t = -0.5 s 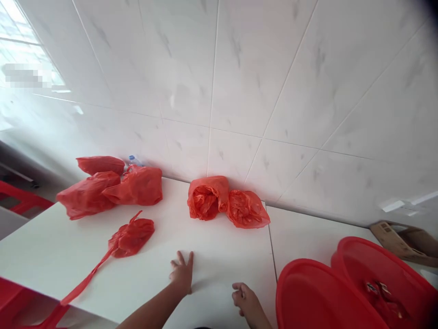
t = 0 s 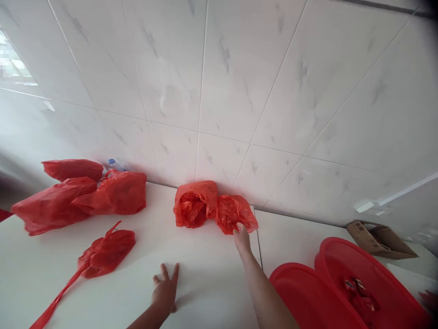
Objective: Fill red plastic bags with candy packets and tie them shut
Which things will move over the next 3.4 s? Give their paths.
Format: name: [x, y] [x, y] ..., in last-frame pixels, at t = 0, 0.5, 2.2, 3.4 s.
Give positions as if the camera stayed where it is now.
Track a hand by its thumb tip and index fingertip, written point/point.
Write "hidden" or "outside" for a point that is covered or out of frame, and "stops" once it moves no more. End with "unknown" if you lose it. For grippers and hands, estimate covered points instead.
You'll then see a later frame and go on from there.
red plastic bag: hidden hidden [262, 271] [234, 283]
red bag stuffed with spare bags: [235, 214] [234, 214] [226, 215] [236, 217]
left hand: [176, 316]/[175, 265] [169, 313]/[176, 266] [226, 219]/[220, 207] [210, 272]/[214, 261]
right hand: [234, 228]/[234, 222] [241, 219]/[244, 212] [336, 286]/[332, 284] [258, 307]/[257, 296]

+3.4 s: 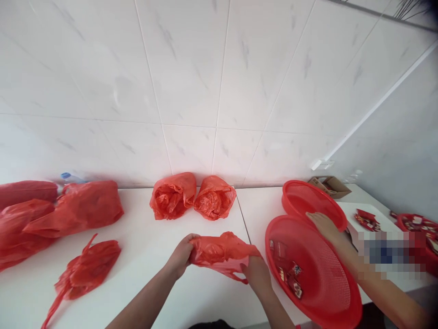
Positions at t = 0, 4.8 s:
red plastic bag: [222, 252] [214, 258]
handful of candy packets: [287, 269] [216, 253]
left hand: [199, 250]/[201, 241] [190, 269]/[192, 252]
right hand: [246, 264]/[245, 256] [232, 250]/[232, 231]

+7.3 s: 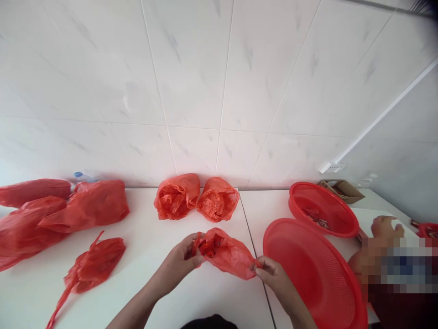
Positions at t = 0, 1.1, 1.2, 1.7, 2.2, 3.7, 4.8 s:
red plastic bag: [226, 253] [223, 256] [223, 252] [211, 260] [207, 257] [211, 291] [211, 299]
left hand: [203, 255]/[207, 236] [199, 250]/[205, 246] [195, 248]/[201, 244] [187, 277]/[185, 244] [194, 251]/[196, 248] [216, 276]/[217, 272] [212, 267]/[214, 276]
right hand: [256, 268]/[256, 272] [254, 273]/[253, 280] [256, 269]/[253, 274] [246, 278]/[251, 246] [220, 242]/[218, 236] [211, 266]/[216, 279] [213, 273]/[214, 278]

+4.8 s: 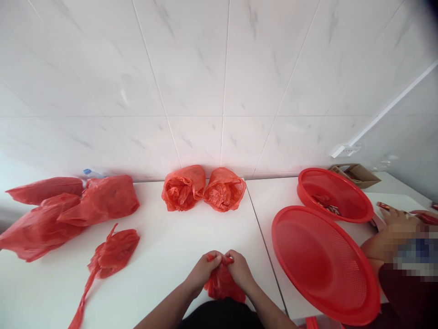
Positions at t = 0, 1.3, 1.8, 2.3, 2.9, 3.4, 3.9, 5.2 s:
red plastic bag: [223, 282] [214, 270] [158, 252] [139, 255] stops
left hand: [222, 254]/[224, 262] [217, 291]/[221, 261] [143, 261]/[149, 246] [186, 286]/[187, 251] [195, 287]/[187, 251] [196, 286]/[188, 251] [210, 232]/[213, 211] [223, 219]/[229, 206]
right hand: [223, 259]/[225, 263] [226, 279]/[220, 268] unknown

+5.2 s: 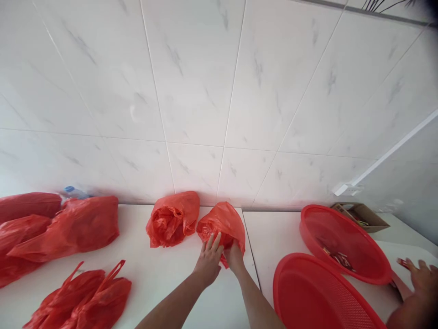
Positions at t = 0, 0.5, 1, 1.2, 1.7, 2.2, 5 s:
red plastic bag: hidden [222, 271] [239, 310] [247, 301] [217, 319] [212, 322] [215, 328]
red bag stuffed with spare bags: [222, 229] [226, 240] [219, 239] [218, 231] stops
left hand: [215, 265]/[223, 247] [218, 259]/[224, 240] [209, 234]/[213, 224] [207, 232]/[211, 223] [212, 300]/[218, 298] outside/[209, 326] [176, 324]/outside

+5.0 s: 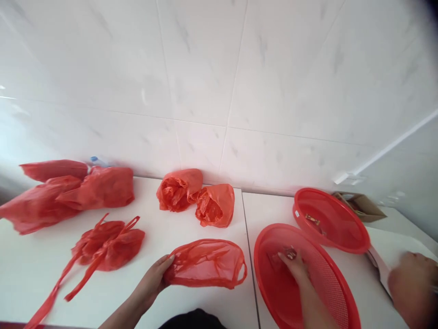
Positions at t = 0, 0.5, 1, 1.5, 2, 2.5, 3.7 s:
red plastic bag: [207, 263] [208, 260] [212, 258] [204, 256] [206, 257] [206, 258] [201, 251]
handful of red candy packets: [285, 257] [263, 258] [239, 259] [210, 250] stops
red and white candy packet: hidden hidden [273, 253] [273, 253] [273, 253] [268, 255] [191, 244]
left hand: [177, 254]/[179, 261] [181, 256]/[179, 261] [188, 254]/[187, 258] [184, 254]/[186, 257] [189, 265]/[185, 241] [182, 261]/[181, 247] [175, 243]/[174, 247]

